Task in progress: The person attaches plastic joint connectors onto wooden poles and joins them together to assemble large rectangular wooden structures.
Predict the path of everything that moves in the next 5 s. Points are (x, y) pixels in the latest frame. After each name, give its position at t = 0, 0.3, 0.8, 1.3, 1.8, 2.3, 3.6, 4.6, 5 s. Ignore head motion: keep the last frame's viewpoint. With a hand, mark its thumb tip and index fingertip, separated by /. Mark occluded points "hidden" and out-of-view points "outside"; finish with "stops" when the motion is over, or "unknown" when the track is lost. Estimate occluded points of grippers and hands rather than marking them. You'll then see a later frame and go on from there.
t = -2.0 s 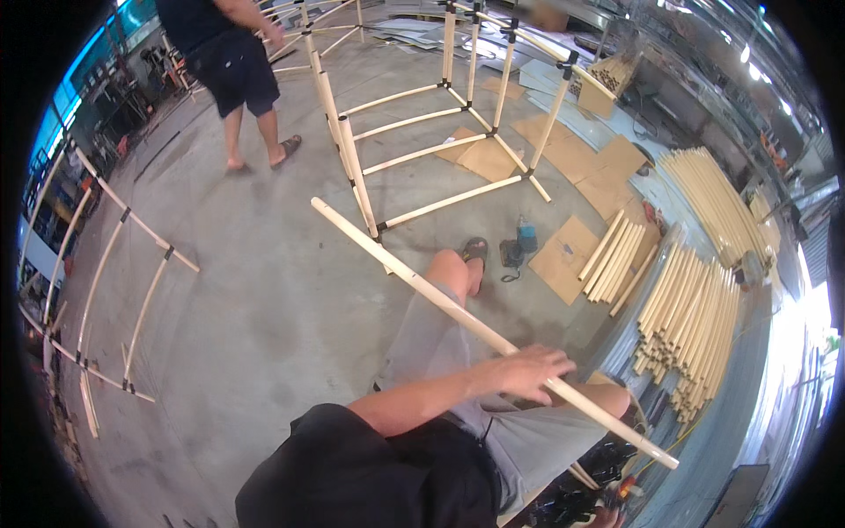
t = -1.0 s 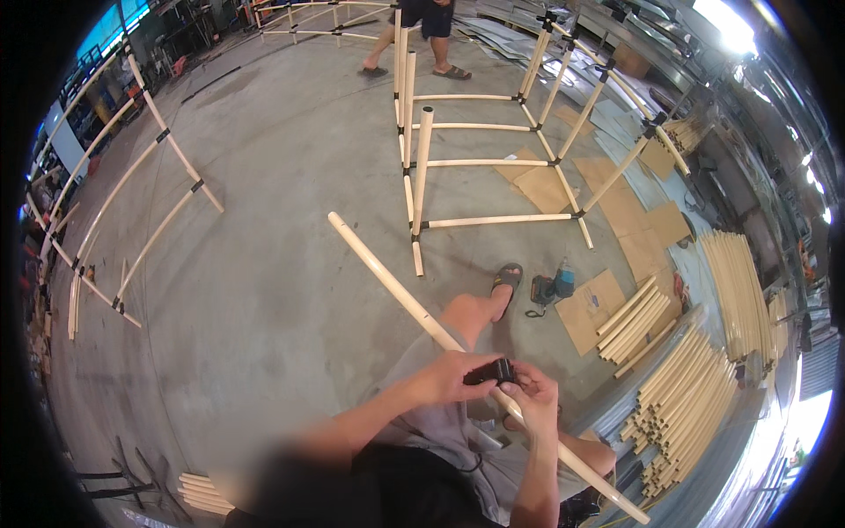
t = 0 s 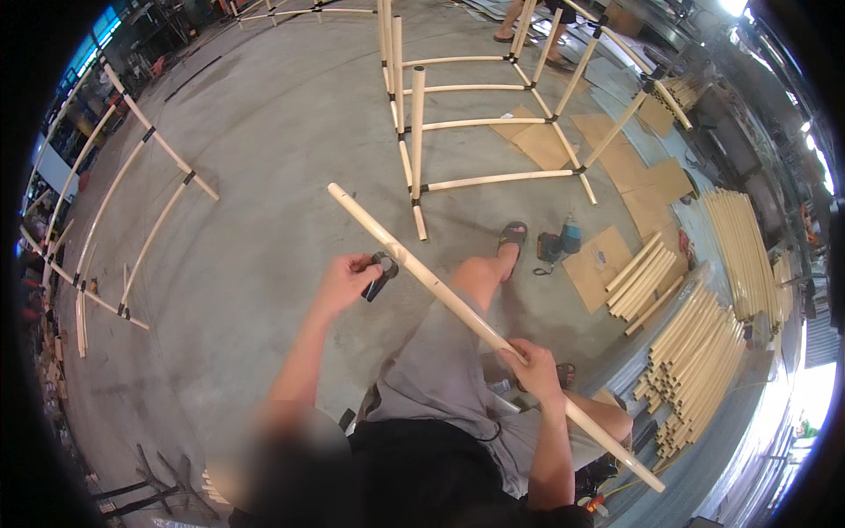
long cream wooden pole: (482, 329) (478, 324) (473, 322) (445, 265) stops
black plastic joint connector: (379, 275) (341, 251) (346, 253) (367, 271) (369, 271) (352, 265) (330, 160) (335, 151) (333, 144)
left hand: (380, 269)/(380, 263) (341, 242)/(341, 240) (339, 238)/(346, 227) (359, 255)/(368, 245) (359, 255)/(367, 245) (338, 249)/(346, 247) (327, 158)/(336, 163) (325, 153)/(338, 161) (328, 150)/(339, 149)
right hand: (502, 354)/(510, 346) (507, 358)/(511, 351) (482, 321)/(493, 302) (369, 261)/(372, 247) (368, 252)/(366, 246) (340, 258)/(347, 250) (338, 163)/(331, 153) (340, 157)/(331, 144) (335, 148)/(328, 135)

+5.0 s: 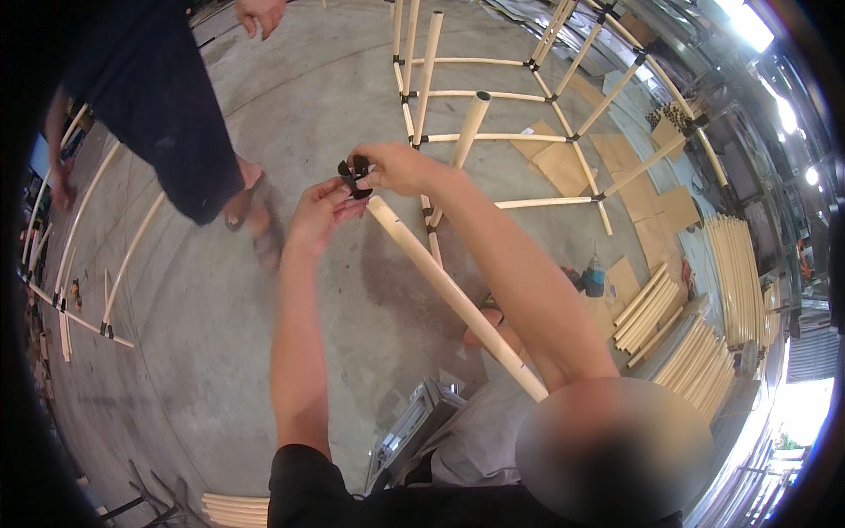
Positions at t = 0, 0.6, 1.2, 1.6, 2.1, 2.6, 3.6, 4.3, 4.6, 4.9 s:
long cream wooden pole: (496, 345) (496, 345) (496, 345) (496, 345) (496, 345) (496, 345) (530, 351) (538, 352) (549, 355) (554, 357)
black plastic joint connector: (355, 177) (348, 176) (352, 181) (355, 185) (356, 187) (361, 191) (370, 162) (381, 167) (394, 157) (390, 156)
left hand: (349, 184)/(361, 181) (350, 197)/(355, 180) (354, 202)/(357, 182) (361, 209)/(364, 188) (367, 213)/(366, 188) (368, 215)/(360, 188) (386, 169)/(383, 162) (399, 171)/(396, 157) (412, 163)/(410, 148) (409, 167)/(407, 148)
right hand: (360, 185)/(350, 165) (356, 181)/(347, 162) (358, 187)/(347, 168) (364, 193)/(350, 171) (366, 197)/(356, 176) (369, 199)/(366, 182) (563, 392)/(567, 386) (567, 393)/(574, 387) (577, 399)/(585, 392) (581, 398)/(586, 392)

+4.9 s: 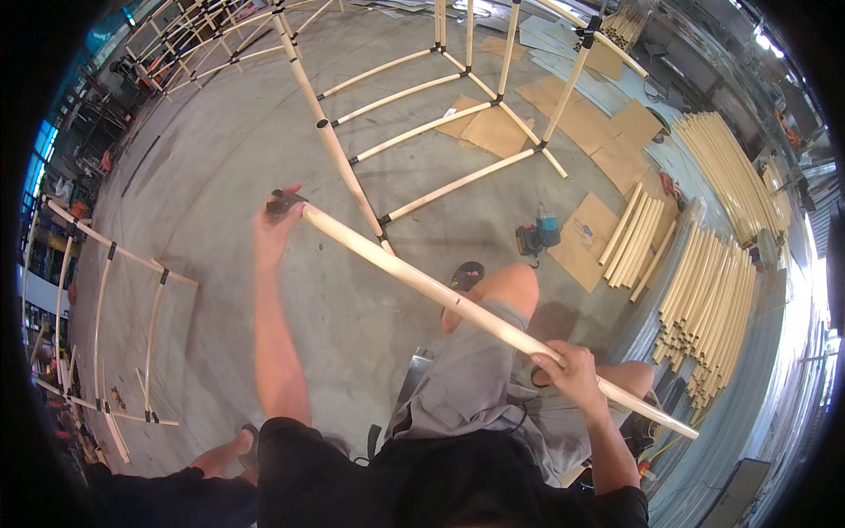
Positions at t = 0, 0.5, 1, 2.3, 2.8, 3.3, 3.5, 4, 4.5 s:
long cream wooden pole: (494, 325) (485, 321) (482, 322) (482, 324) (494, 321) (503, 334) (504, 334) (502, 335) (499, 344)
black plastic joint connector: (284, 203) (297, 203) (350, 238) (368, 266) (429, 284) (456, 281) (458, 276) (450, 278) (441, 282)
left hand: (301, 205)/(296, 190) (314, 203)/(309, 188) (368, 240)/(355, 236) (384, 270)/(375, 247) (443, 290)/(437, 267) (464, 292)/(448, 282) (463, 289)/(450, 275) (460, 291)/(447, 275) (456, 296)/(440, 280)
right hand: (534, 360)/(543, 351) (526, 366)/(543, 355) (519, 360)/(534, 351) (515, 359)/(523, 353) (508, 349)/(527, 342) (512, 357)/(524, 349) (513, 355)/(522, 346) (512, 361)/(520, 352) (508, 332)/(510, 331)

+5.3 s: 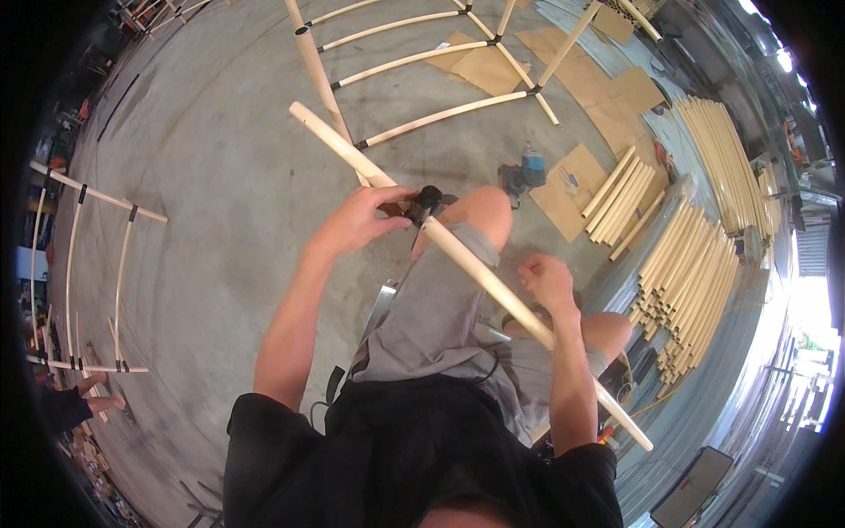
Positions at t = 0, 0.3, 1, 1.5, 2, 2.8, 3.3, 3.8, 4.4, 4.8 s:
black plastic joint connector: (424, 205) (428, 205) (423, 207) (423, 209) (422, 211) (413, 209) (415, 205) (415, 207) (412, 209) (405, 213)
left hand: (406, 223)/(418, 192) (411, 220)/(420, 193) (411, 228)/(418, 189) (419, 238)/(417, 191) (408, 232)/(418, 198) (413, 233)/(415, 191) (411, 230)/(415, 190) (399, 216)/(420, 189) (390, 214)/(417, 192) (386, 214)/(414, 194)
right hand: (522, 267)/(526, 268) (501, 217)/(495, 213) (434, 200)/(427, 197) (437, 205)/(432, 200) (440, 207)/(435, 201) (431, 204)/(425, 198) (427, 201)/(422, 197) (427, 203)/(423, 200) (421, 205)/(415, 212) (420, 206)/(411, 210)

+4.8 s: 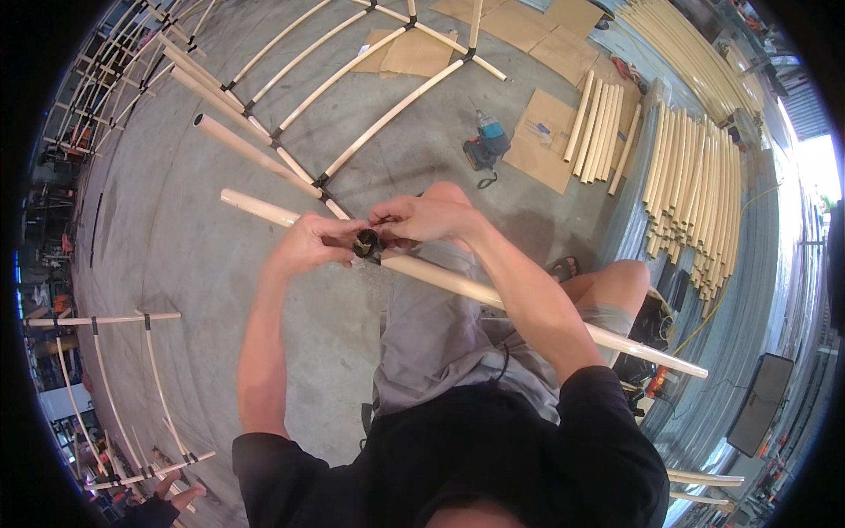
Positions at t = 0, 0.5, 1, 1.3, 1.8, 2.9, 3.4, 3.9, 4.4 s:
long cream wooden pole: (456, 282) (452, 283) (458, 283) (464, 283) (468, 286) (546, 317) (547, 313) (547, 288) (572, 224)
black plastic joint connector: (367, 244) (364, 244) (371, 249) (372, 246) (370, 245) (345, 241) (342, 233) (342, 197) hidden
left hand: (349, 252)/(368, 222) (354, 258)/(373, 228) (354, 262)/(372, 231) (354, 260)/(375, 227) (353, 257)/(363, 231) (331, 257)/(344, 230) (337, 254)/(352, 229) (328, 216)/(344, 187) (377, 172)/(398, 155)
right hand: (378, 232)/(373, 238) (376, 231)/(372, 238) (372, 230)/(370, 236) (374, 228)/(374, 235) (378, 227)/(375, 232) (353, 236)/(347, 231) (352, 229)/(344, 225) (463, 271)/(464, 263) outside

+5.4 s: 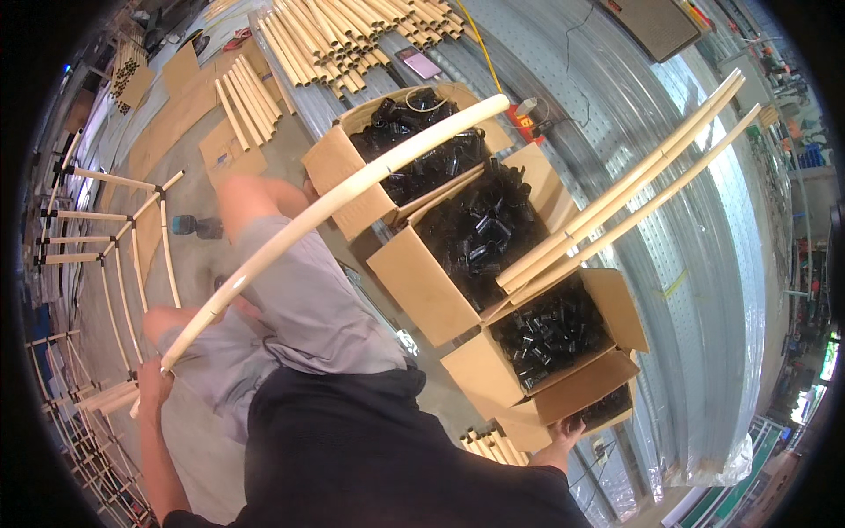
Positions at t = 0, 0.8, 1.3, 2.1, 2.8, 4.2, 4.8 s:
long cream wooden pole: (271, 251) (315, 241) (315, 246) (314, 249) (311, 243) (229, 334) (229, 340)
black plastic joint connector: hidden (555, 166) (522, 109) (512, 109) hidden (469, 164) (570, 141)
left hand: (166, 374)/(163, 365) (172, 361)/(164, 342) (176, 363)/(168, 348) (175, 357)/(167, 345) (178, 357)/(171, 345) (174, 373)/(168, 358) (175, 352)/(169, 346)
right hand: (586, 419)/(577, 414) (543, 177)/(544, 177) (505, 107)/(506, 122) (507, 101)/(512, 114) (491, 122)/(482, 120) (462, 171)/(458, 163) (548, 140)/(558, 121)

